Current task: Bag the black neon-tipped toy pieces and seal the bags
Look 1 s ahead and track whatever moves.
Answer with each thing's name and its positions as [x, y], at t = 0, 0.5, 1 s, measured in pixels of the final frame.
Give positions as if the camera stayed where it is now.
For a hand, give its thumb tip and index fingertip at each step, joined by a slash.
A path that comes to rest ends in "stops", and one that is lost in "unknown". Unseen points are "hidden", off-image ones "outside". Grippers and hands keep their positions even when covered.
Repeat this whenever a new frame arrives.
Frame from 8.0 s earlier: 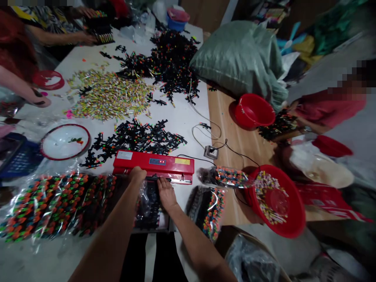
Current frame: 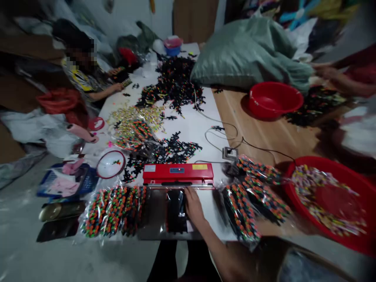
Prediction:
clear bag of black toy pieces: [177, 210] [159, 211] hidden
right hand: [190, 204]/[185, 190] [172, 219]/[171, 216] unknown

